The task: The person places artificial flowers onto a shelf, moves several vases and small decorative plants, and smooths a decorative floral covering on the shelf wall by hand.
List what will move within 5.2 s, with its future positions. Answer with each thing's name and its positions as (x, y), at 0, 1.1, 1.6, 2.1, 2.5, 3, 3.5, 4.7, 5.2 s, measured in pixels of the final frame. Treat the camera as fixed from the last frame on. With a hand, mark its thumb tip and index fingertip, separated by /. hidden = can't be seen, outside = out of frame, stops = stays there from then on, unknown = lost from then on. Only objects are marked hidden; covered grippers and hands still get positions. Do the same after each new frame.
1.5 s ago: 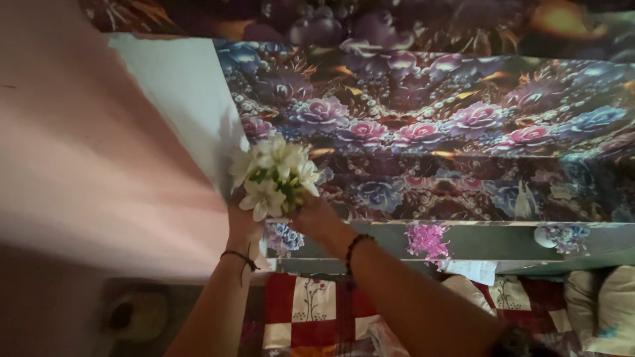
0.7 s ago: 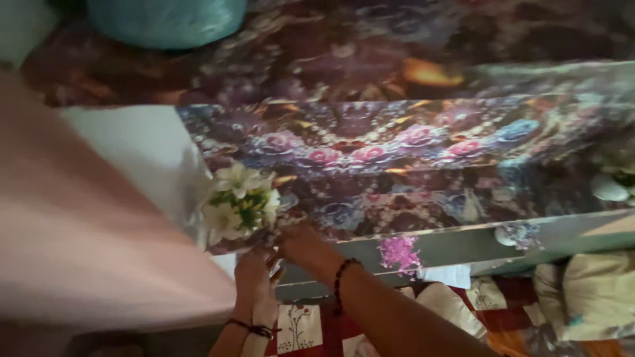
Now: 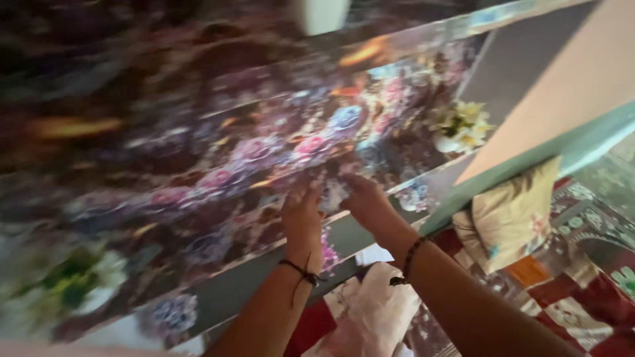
white artificial lilies in small white pot: (459, 127) (432, 146) (430, 137) (467, 156) (480, 178) (441, 215) (478, 260) (475, 279) (468, 289)
left hand: (313, 188)/(316, 194) (426, 129)/(416, 140) (435, 130)/(430, 135) (486, 175)/(468, 167) (481, 222)/(473, 187) (446, 245)/(452, 230) (521, 331)/(522, 312) (513, 309)/(511, 284) (511, 307)/(519, 280)
right hand: (340, 203)/(344, 176) (438, 174)/(462, 150) (440, 161)/(459, 135) (483, 170)/(499, 147) (530, 211)/(527, 182) (581, 327)/(568, 277) outside outside outside

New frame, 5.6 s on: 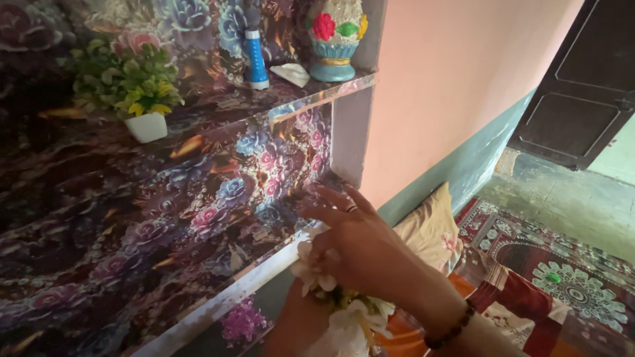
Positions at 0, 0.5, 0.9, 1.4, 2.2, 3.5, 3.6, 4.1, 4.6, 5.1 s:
white artificial lilies in small white pot: (339, 295) (355, 297) (364, 286) (366, 291) (352, 278) (335, 247) (328, 236) (341, 246) (352, 254) (360, 259)
left hand: (337, 291)/(342, 268) (344, 293)/(351, 269) (356, 289)/(357, 263) (366, 302)/(367, 278) (351, 298)/(350, 274) (361, 241)/(355, 218) (359, 233)/(353, 211) (356, 257)/(352, 234) (355, 280)/(352, 254) (365, 281)/(359, 251)
right hand: (327, 268)/(318, 268) (311, 272)/(292, 261) (330, 273)/(308, 262) (333, 264)/(331, 265) (358, 152)/(331, 187) (380, 163)/(352, 161) (409, 169)/(364, 200) (386, 208)/(377, 199) (376, 228)/(369, 227) (398, 235)/(380, 234)

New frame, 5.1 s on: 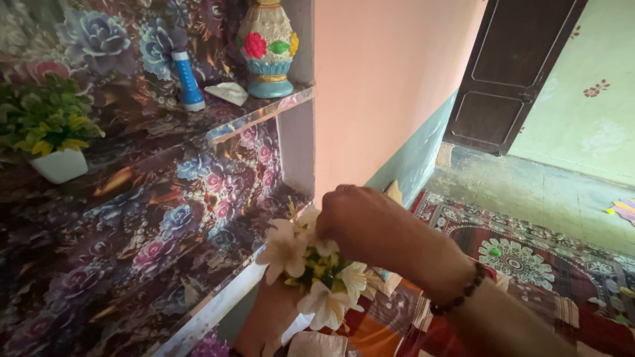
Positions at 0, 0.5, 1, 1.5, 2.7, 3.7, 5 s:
white artificial lilies in small white pot: (313, 268) (310, 278) (317, 268) (304, 253) (325, 232) (333, 225) (341, 230)
left hand: (320, 288)/(311, 260) (316, 284)/(314, 264) (311, 276)/(314, 268) (319, 237)/(320, 227) (324, 270)/(327, 257) (339, 261)/(335, 249) (351, 261)/(348, 248)
right hand: (337, 239)/(321, 241) (316, 253)/(310, 254) (334, 167)/(341, 190) (382, 187)/(363, 230) (370, 260)/(361, 260) (427, 254)/(419, 262) (378, 280)/(361, 285)

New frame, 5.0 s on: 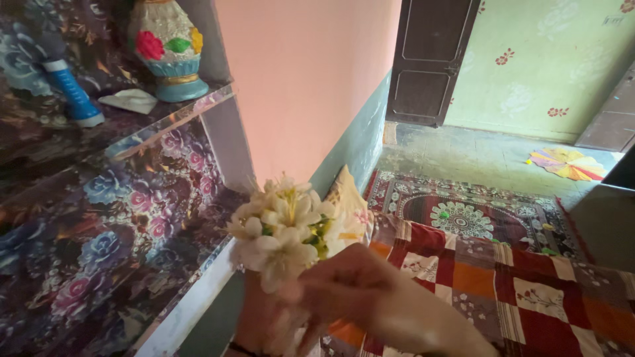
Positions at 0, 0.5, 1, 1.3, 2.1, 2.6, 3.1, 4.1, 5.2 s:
white artificial lilies in small white pot: (282, 232) (282, 254) (290, 261) (304, 265) (311, 272) (312, 277) (308, 279) (303, 282) (292, 210)
left hand: (296, 262)/(292, 249) (302, 265)/(298, 246) (317, 273)/(314, 253) (320, 279)/(317, 257) (329, 286)/(326, 263) (330, 289)/(328, 264) (329, 289)/(326, 264) (311, 274)/(307, 248) (320, 223)/(314, 214)
right hand: (298, 287)/(286, 294) (328, 248)/(321, 264) (339, 213)/(328, 250) (347, 202)/(338, 234) (319, 216)/(306, 205) (325, 223)/(324, 215) (325, 246)/(322, 244) (259, 205)/(258, 192) (346, 226)/(340, 209)

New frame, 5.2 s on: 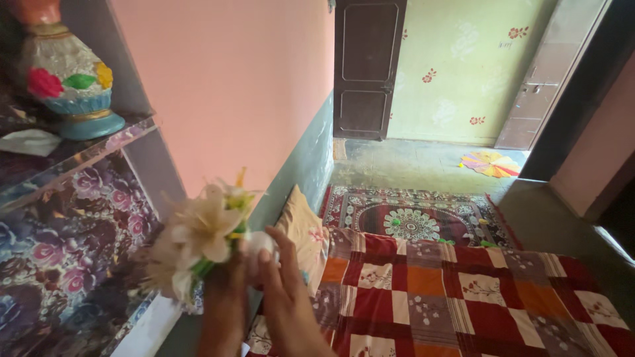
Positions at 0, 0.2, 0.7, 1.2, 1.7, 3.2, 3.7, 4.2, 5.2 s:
white artificial lilies in small white pot: (210, 243) (228, 238) (256, 241) (250, 253) (259, 248) (96, 350) (146, 294) (169, 258) (162, 246)
left hand: (244, 252)/(241, 243) (256, 271)/(254, 258) (270, 275)/(259, 258) (251, 276)/(252, 257) (259, 286)/(247, 265) (145, 327)/(152, 304) (163, 322)/(164, 310) (172, 302)/(170, 294) (163, 270)/(151, 262)
right hand: (262, 253)/(260, 235) (273, 228)/(260, 226) (289, 251)/(268, 253) (265, 265)/(251, 283) (268, 255)/(262, 247) outside/(160, 342) (177, 335)/(175, 315) (193, 298)/(194, 285) (184, 277)/(192, 270)

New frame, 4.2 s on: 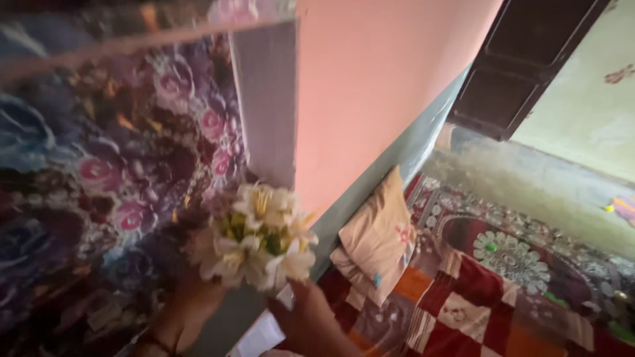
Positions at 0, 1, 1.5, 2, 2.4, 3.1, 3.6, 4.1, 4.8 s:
white artificial lilies in small white pot: (256, 240) (250, 210) (242, 213) (218, 214) stops
left hand: (239, 284)/(239, 271) (240, 234)/(230, 219) (245, 240)/(227, 223) (241, 290)/(209, 264) (200, 343)/(166, 304) outside outside outside outside
right hand: (268, 305)/(274, 283) (261, 254)/(271, 244) (247, 267)/(267, 232) (207, 321)/(205, 275) outside/(155, 317) outside outside outside outside

